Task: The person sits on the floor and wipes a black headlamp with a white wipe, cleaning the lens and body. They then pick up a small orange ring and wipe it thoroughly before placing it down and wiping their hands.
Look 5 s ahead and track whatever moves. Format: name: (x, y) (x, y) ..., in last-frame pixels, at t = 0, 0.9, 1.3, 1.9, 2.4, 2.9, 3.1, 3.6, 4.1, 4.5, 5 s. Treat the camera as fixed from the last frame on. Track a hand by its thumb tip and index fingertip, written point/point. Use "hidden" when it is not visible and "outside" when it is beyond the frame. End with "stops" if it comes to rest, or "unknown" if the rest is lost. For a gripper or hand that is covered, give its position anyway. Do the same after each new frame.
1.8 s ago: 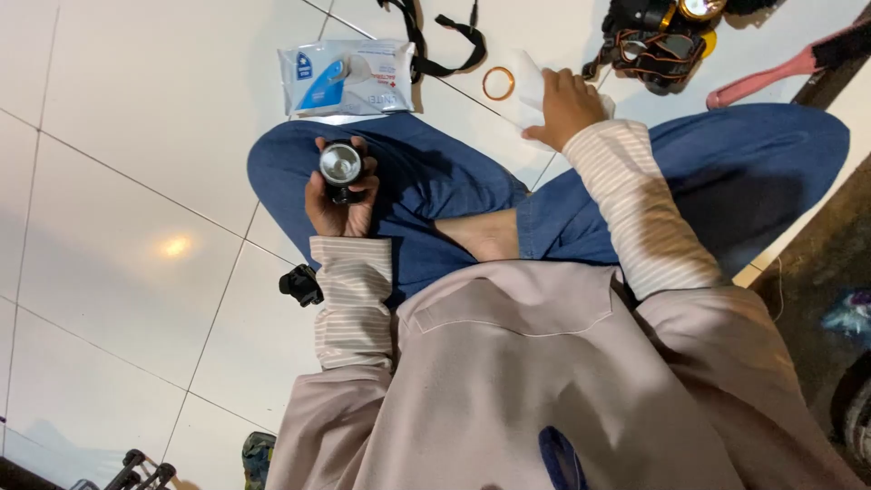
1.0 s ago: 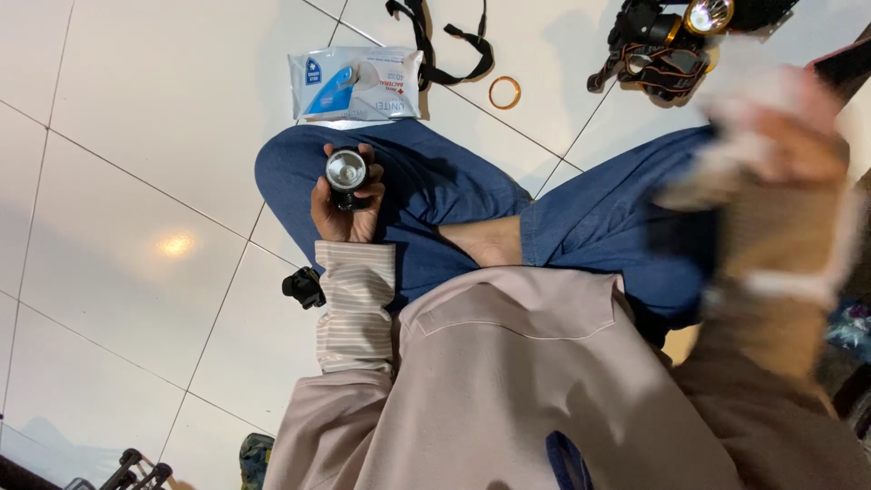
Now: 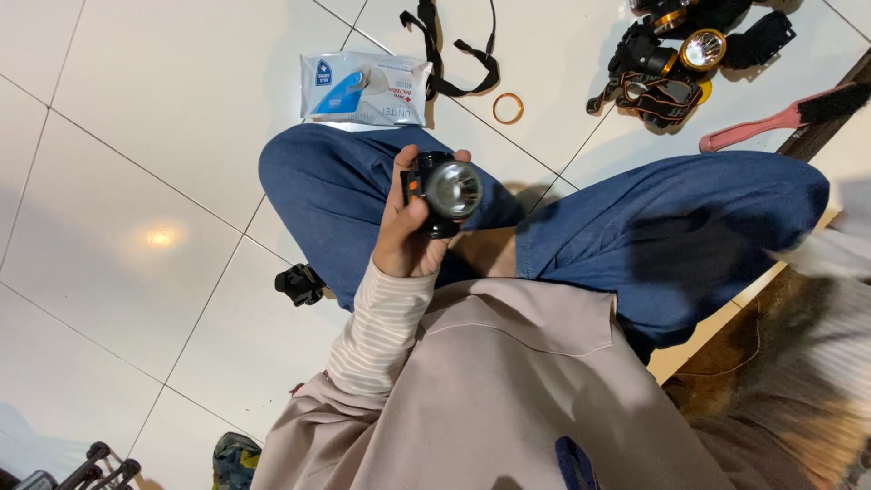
black headlamp with orange buttons: (442, 192) (453, 206) (451, 220) (437, 225) (434, 211) (430, 217) (432, 215) (447, 218) (414, 219) (463, 221) (457, 208)
white wet wipe: (833, 249) (565, 193) (559, 207) (526, 220) (512, 195) (524, 252) (543, 190) (535, 195) (534, 178) (585, 155) (555, 213)
left hand: (422, 207)/(415, 148) (462, 230)/(420, 163) (469, 249)/(414, 180) (472, 253)/(414, 193) (459, 230)/(420, 170) (470, 243)/(401, 193) (441, 241)/(398, 181) (435, 237)/(416, 172) (389, 238)/(380, 173) (441, 226)/(443, 184) (424, 211)/(445, 150)
right hand: (839, 178)/(829, 183) (608, 160)/(570, 131) (585, 230)/(591, 192) (568, 192)/(501, 223) (532, 189)/(482, 198) (583, 168)/(537, 213) (616, 138)/(552, 133) (590, 173)/(514, 105) (624, 167)/(566, 92) (650, 152)/(645, 85) (641, 157)/(536, 135)

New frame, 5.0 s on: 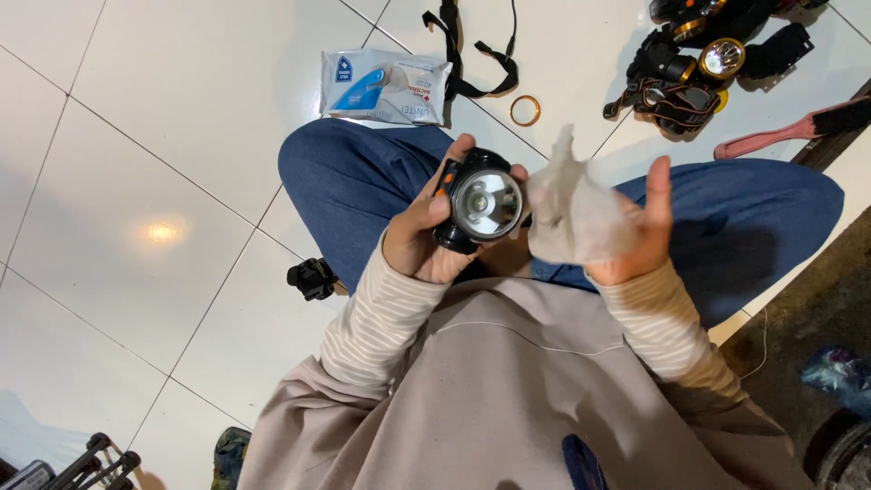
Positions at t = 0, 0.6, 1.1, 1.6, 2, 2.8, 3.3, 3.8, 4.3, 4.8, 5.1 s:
black headlamp with orange buttons: (479, 201) (473, 173) (475, 180) (478, 212) (473, 222) (467, 220) (480, 235) (489, 231) (469, 216) (478, 228) (464, 232)
white wet wipe: (574, 211) (544, 214) (559, 216) (624, 204) (629, 261) (557, 270) (576, 271) (585, 183) (555, 257) (543, 261) (536, 260)
left hand: (447, 203)/(469, 144) (448, 161)/(474, 113) (447, 174)/(463, 127) (468, 228)/(454, 159) (491, 255)/(446, 189) (502, 252)/(452, 188) (508, 268)/(474, 266) (499, 237)/(497, 180) (518, 238)/(454, 205) (494, 258)/(455, 192) (495, 261)/(447, 196)
right hand: (664, 157)/(558, 133) (554, 238)/(528, 214) (603, 218)/(549, 156) (622, 225)/(614, 160) (578, 250)/(566, 227) (603, 262)/(525, 242) (580, 266)/(563, 265) (542, 233)/(573, 230) (576, 242)/(530, 226) (527, 285)/(538, 282) (559, 289)/(528, 241)

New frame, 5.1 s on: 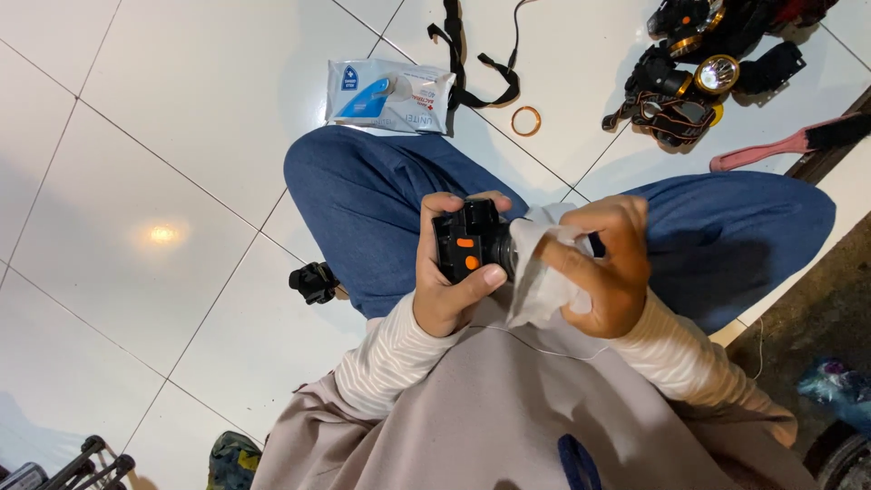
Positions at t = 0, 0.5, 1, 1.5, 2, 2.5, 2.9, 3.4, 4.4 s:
black headlamp with orange buttons: (474, 241) (486, 243) (498, 232) (514, 229) (530, 227) (537, 245) (547, 259) (558, 285) (559, 293)
white wet wipe: (544, 269) (555, 277) (569, 293) (577, 282) (595, 277) (605, 276) (632, 298) stops
left hand: (503, 269)/(457, 206) (515, 278)/(461, 208) (520, 256)/(462, 200) (547, 240)/(473, 208) (572, 250)/(494, 216) (592, 262)/(520, 253) (589, 293)/(551, 300) (605, 310)/(574, 331) (589, 318)/(558, 343)
right hand: (568, 298)/(536, 250) (597, 318)/(546, 236) (601, 320)/(560, 258) (595, 319)/(571, 278) (628, 295)/(582, 274) (635, 282)/(595, 282) (681, 312)/(619, 286) (665, 288)/(619, 268) (628, 344)/(597, 274)

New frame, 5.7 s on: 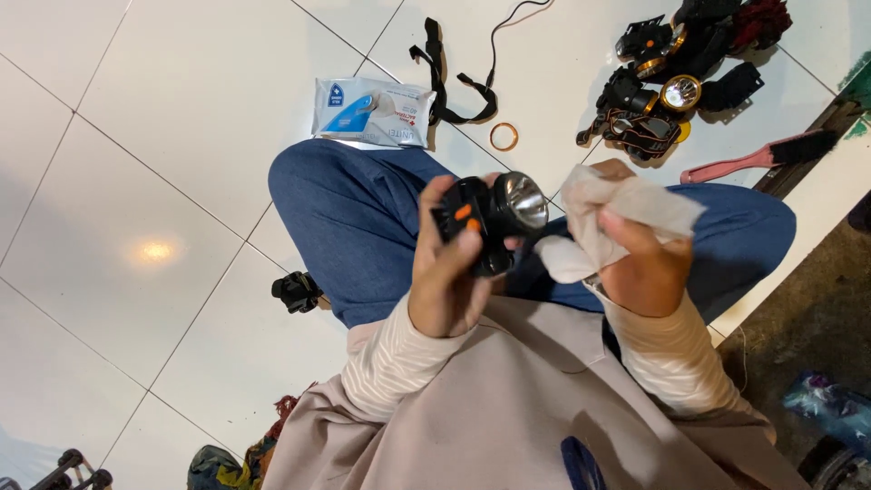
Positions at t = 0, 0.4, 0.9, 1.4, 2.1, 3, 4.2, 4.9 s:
black headlamp with orange buttons: (487, 219) (487, 221) (479, 224) (478, 220) (482, 232) (480, 233) (449, 224) (472, 231)
white wet wipe: (612, 218) (557, 253) (562, 248) (595, 243) (553, 247) (549, 249) (505, 261) (534, 258)
left hand: (484, 242)/(447, 186) (482, 226)/(452, 186) (497, 241)/(435, 199) (481, 234)/(435, 194) (474, 234)/(444, 207) (483, 238)/(432, 207) (462, 241)/(404, 206) (458, 238)/(435, 199)
right hand: (581, 223)/(607, 201) (527, 257)/(534, 216) (540, 234)/(523, 213) (570, 224)/(574, 211) (535, 236)/(516, 216) (532, 234)/(512, 224) (518, 286)/(479, 221) (501, 253)/(499, 237)

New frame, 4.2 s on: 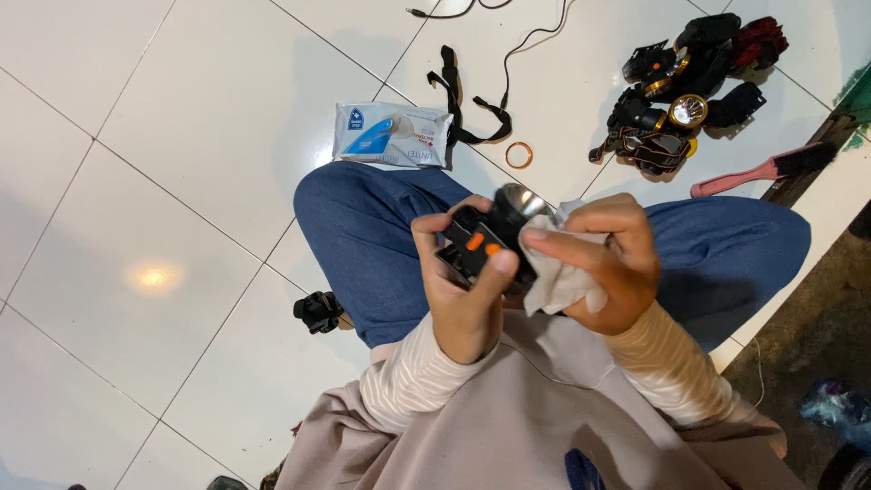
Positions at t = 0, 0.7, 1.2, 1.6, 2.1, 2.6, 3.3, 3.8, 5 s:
black headlamp with orange buttons: (493, 240) (510, 246) (532, 244) (533, 246) (501, 220) (518, 223) (534, 221) (528, 236) (515, 217)
white wet wipe: (558, 272) (578, 270) (604, 274) (614, 265) (564, 292) (614, 259) (634, 235) (621, 251) (591, 257)
left hand: (507, 256)/(446, 223) (498, 253)/(472, 216) (509, 252)/(495, 210) (521, 249)/(495, 216) (524, 233)/(456, 219) (530, 236)/(463, 222) (512, 228)/(488, 199) (535, 251)/(495, 206) (510, 236)/(503, 202)
right hand: (575, 297)/(528, 235) (544, 266)/(543, 251) (570, 268)/(563, 246) (574, 243)/(575, 232) (546, 283)/(541, 253) (615, 227)/(614, 239) (602, 221)/(602, 220) (595, 217)/(581, 205) (580, 224)/(570, 232)

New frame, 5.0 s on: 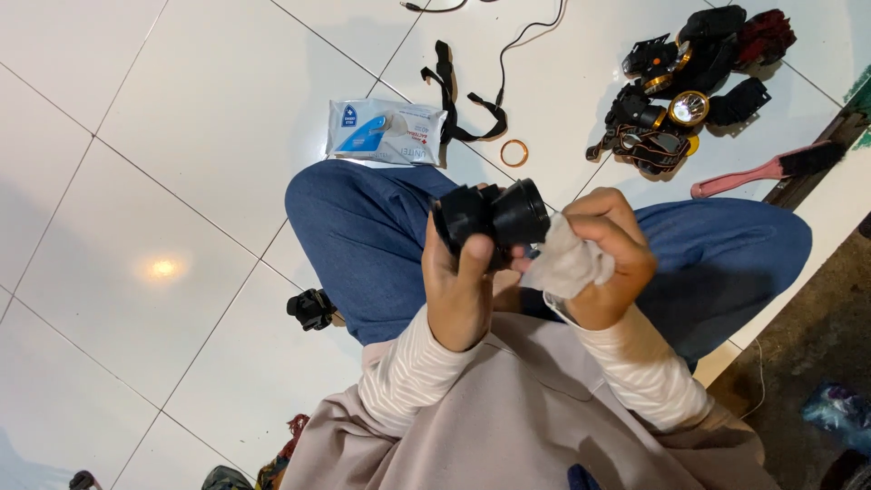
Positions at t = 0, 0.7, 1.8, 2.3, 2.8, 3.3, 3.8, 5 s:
black headlamp with orange buttons: (490, 220) (497, 235) (502, 227) (520, 219) (519, 229) (508, 211) (529, 228) (476, 237)
white wet wipe: (566, 261) (582, 251) (588, 257) (586, 251) (607, 265) (637, 229) (672, 243) (572, 298)
left hand: (482, 241)/(480, 204) (522, 272)/(478, 214) (517, 248)/(482, 211) (499, 184)/(538, 216) (544, 264)/(490, 213) (503, 257)/(489, 180) (523, 260)/(517, 200) (505, 260)/(441, 229)
right hand: (555, 229)/(548, 235) (583, 250)/(567, 232) (574, 259)/(571, 227) (562, 228)/(564, 219) (589, 259)/(579, 229) (644, 187)/(651, 189) (692, 207)/(677, 208) (561, 262)/(568, 264)

